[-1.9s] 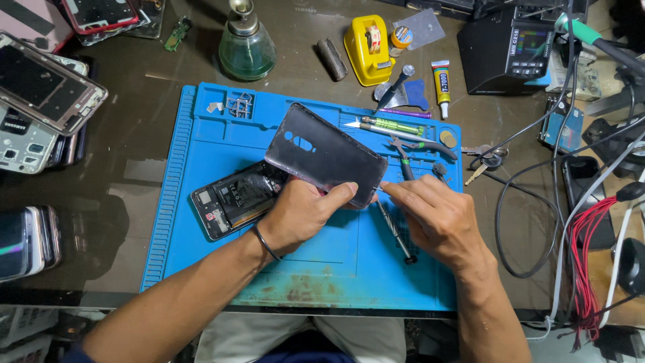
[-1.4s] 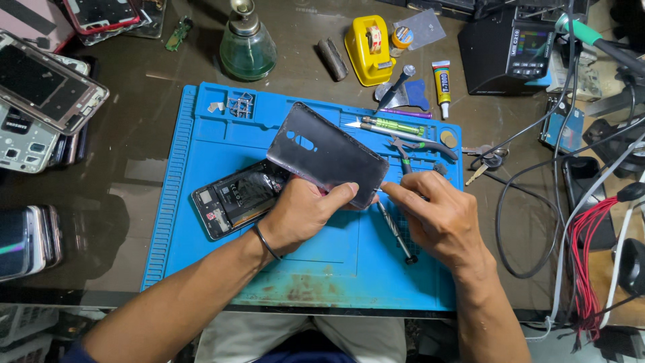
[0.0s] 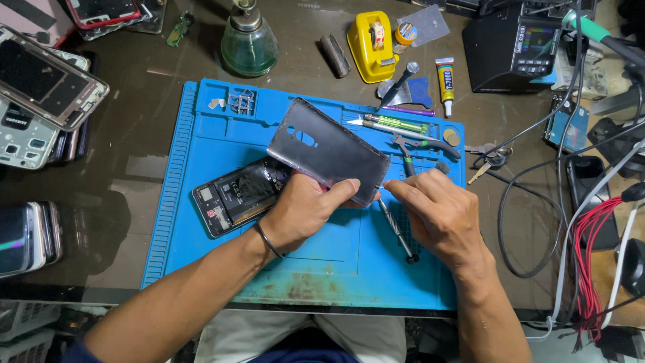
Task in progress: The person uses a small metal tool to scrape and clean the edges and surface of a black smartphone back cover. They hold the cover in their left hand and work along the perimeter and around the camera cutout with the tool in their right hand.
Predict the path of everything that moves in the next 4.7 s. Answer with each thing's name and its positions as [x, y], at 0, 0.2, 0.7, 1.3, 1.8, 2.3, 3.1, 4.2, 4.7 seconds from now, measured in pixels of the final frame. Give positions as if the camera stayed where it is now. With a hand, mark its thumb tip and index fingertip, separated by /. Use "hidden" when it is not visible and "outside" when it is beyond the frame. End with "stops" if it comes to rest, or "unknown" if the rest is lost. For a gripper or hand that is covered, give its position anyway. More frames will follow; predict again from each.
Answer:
small metal scraping tool: [390, 190] [392, 190] [397, 180] [389, 184] [390, 189] [394, 191] [389, 186] [389, 192] [384, 205]
left hand: [365, 183]/[370, 168] [369, 186]/[371, 169] [356, 176]/[359, 159] [364, 182]/[365, 165] [368, 187]/[372, 173] [370, 187]/[373, 170] [365, 181]/[366, 164] [360, 181]/[360, 164] [353, 168]/[365, 139]
right hand: [404, 188]/[388, 189] [393, 193]/[385, 188] [402, 184]/[390, 179] [401, 190]/[384, 182] [394, 192]/[381, 189] [397, 194]/[385, 190] [396, 190]/[385, 184] [391, 196]/[383, 188] [381, 211]/[373, 204]

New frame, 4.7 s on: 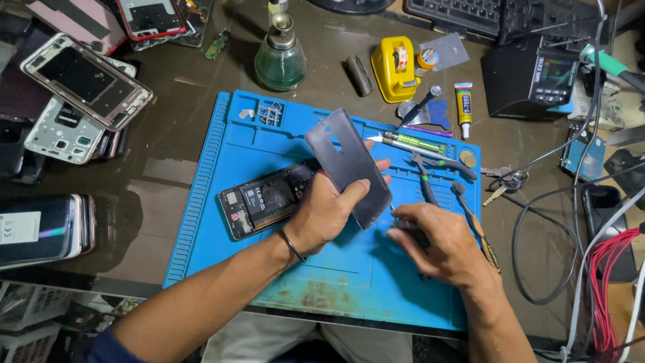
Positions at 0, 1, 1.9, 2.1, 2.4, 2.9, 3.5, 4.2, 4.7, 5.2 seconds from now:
black smartphone back cover: [348, 168] [371, 224] [367, 230] [367, 229] [366, 227] [365, 231] [365, 225] stops
small metal scraping tool: [401, 219] [432, 186] [421, 200] [420, 204] [417, 201] stops
left hand: [375, 181]/[387, 154] [378, 207]/[400, 203] [384, 207]/[408, 223] [385, 209]/[407, 222] [383, 205]/[405, 220] [383, 209]/[403, 223] [380, 205]/[403, 221] [381, 201]/[404, 217] stops
right hand: [397, 224]/[390, 216] [452, 194]/[431, 186] [432, 202]/[413, 196] [432, 205]/[412, 199] [426, 205]/[410, 199] [418, 208]/[407, 205] [416, 209]/[403, 205] [424, 204]/[409, 199] stops

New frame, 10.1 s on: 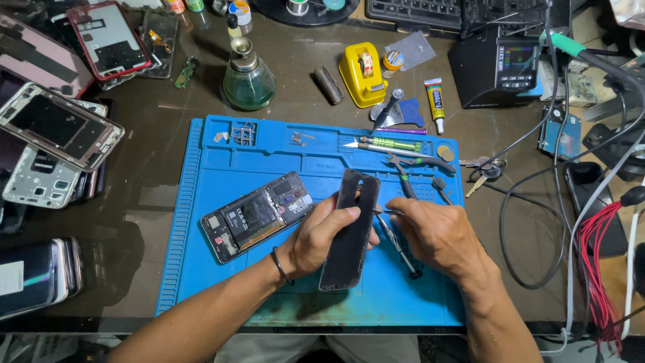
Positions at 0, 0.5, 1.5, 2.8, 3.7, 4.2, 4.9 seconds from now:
black smartphone back cover: [350, 231] [343, 216] [337, 204] stops
small metal scraping tool: [390, 212] [383, 194] [379, 179] [379, 187] stops
left hand: [358, 208]/[373, 212] [338, 177]/[370, 201] [329, 157]/[367, 187] [331, 159]/[368, 193] stops
right hand: [396, 213]/[385, 205] [396, 195]/[378, 189] [397, 180]/[380, 172] [388, 186]/[375, 180] [395, 188]/[374, 180] [391, 186]/[375, 181] [389, 189]/[377, 183]

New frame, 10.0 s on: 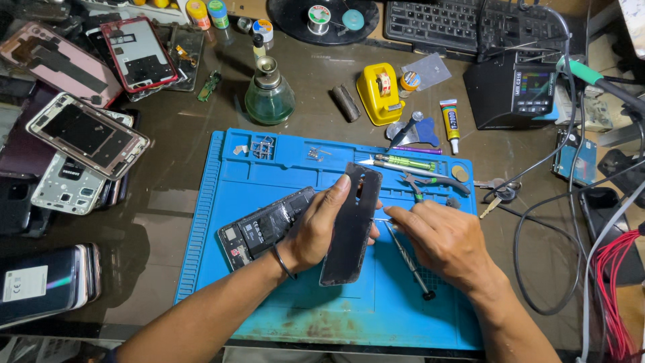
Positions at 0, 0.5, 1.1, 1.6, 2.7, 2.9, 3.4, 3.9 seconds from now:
right hand: [401, 220]/[389, 214] [400, 219]/[385, 216] [400, 220]/[384, 216] stops

